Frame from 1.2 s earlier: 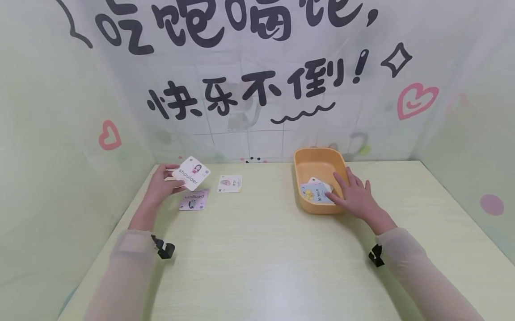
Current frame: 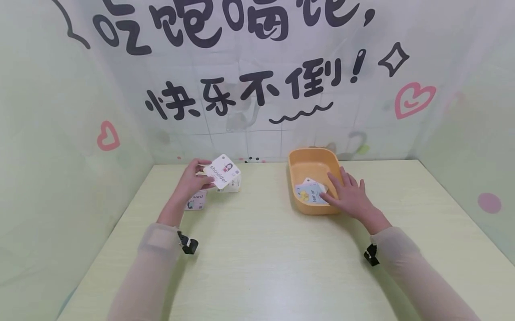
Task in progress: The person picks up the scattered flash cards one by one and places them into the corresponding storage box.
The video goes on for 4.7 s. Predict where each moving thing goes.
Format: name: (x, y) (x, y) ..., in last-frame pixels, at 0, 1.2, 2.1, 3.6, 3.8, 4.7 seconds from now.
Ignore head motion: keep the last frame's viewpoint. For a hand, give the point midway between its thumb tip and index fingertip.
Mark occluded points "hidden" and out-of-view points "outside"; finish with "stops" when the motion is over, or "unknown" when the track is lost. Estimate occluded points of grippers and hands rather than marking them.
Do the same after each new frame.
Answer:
orange plastic storage box: (316, 181) (287, 182) (276, 182) stops
white shoulder flash card: (222, 171) (247, 173) (263, 182) (273, 198) stops
left hand: (205, 171) (229, 173) (246, 179) (228, 182) (222, 182) (204, 183)
right hand: (318, 184) (290, 185) (277, 185) stops

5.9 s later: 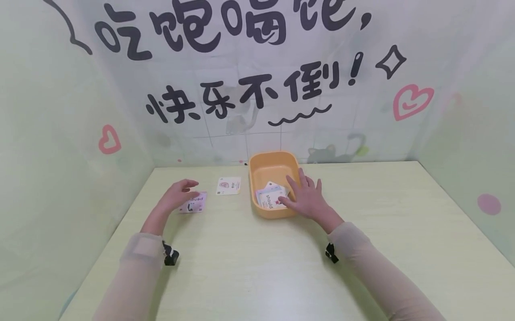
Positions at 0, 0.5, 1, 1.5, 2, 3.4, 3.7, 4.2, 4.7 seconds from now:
pink penguin flash card: (193, 202) (193, 202) (196, 205) (195, 203) (194, 201) (215, 186) (223, 185) (236, 185) (247, 185)
left hand: (191, 188) (181, 202) (186, 207) (185, 202) (181, 196) (201, 181) (208, 180) (221, 178) (233, 178)

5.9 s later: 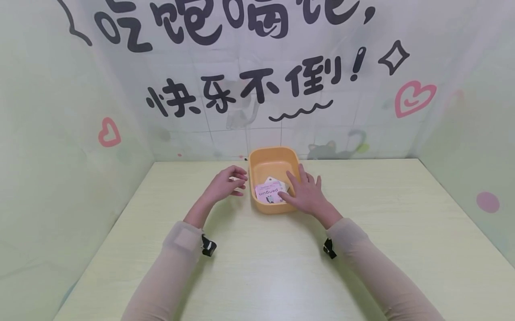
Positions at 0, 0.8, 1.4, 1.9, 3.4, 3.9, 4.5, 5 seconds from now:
white flash card with pink picture: (231, 180) (231, 180) (231, 180) (230, 181) (229, 187) (231, 173) (259, 173) (275, 195)
left hand: (238, 177) (221, 172) (217, 170) (217, 183) (217, 186) (218, 168) (246, 168) (240, 164)

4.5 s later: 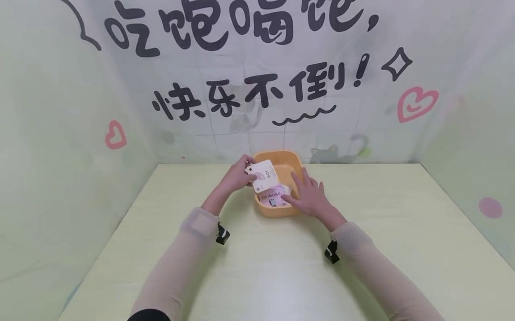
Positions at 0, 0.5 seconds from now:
white flash card with pink picture: (262, 176) (278, 198)
right hand: (281, 183) (308, 164)

